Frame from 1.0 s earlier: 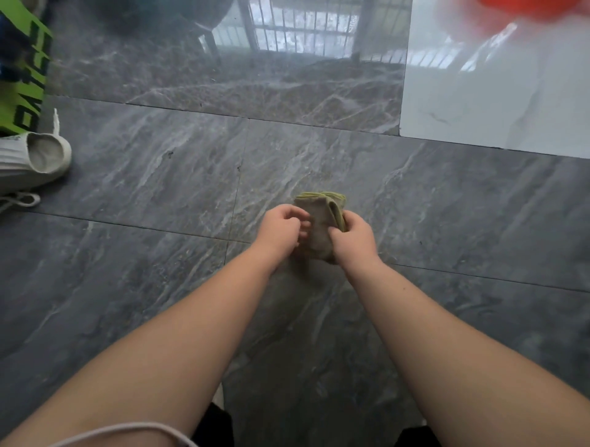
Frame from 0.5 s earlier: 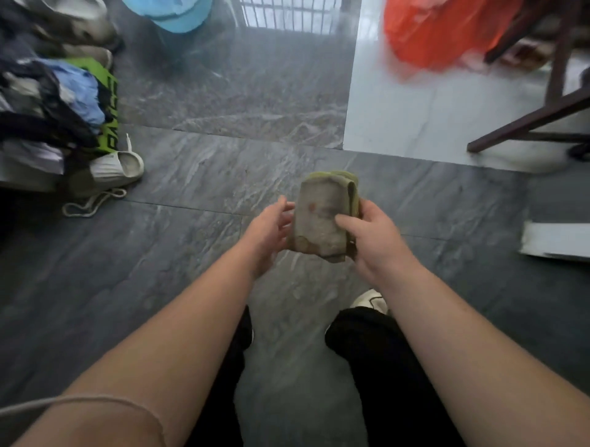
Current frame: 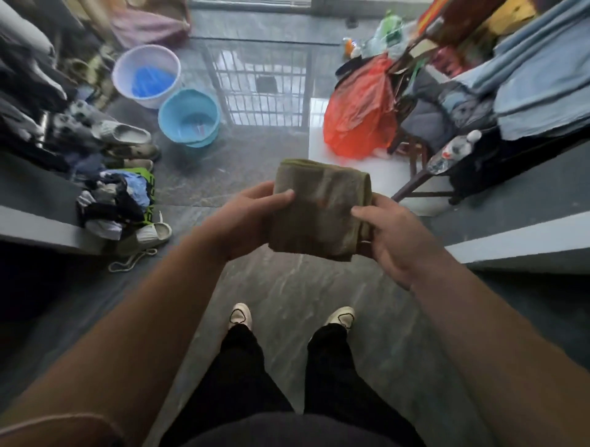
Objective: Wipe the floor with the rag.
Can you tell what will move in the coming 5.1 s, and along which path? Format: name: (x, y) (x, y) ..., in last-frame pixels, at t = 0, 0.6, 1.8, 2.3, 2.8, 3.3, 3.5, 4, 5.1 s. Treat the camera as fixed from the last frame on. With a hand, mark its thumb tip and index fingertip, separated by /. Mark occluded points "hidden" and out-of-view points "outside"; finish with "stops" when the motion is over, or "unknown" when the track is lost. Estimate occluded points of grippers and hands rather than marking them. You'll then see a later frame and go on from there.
folded olive-green rag: (320, 210) outside hidden hidden hidden hidden hidden hidden outside
left hand: (292, 197)/(306, 194) outside/(351, 430) unknown
right hand: (352, 209)/(338, 201) outside unknown

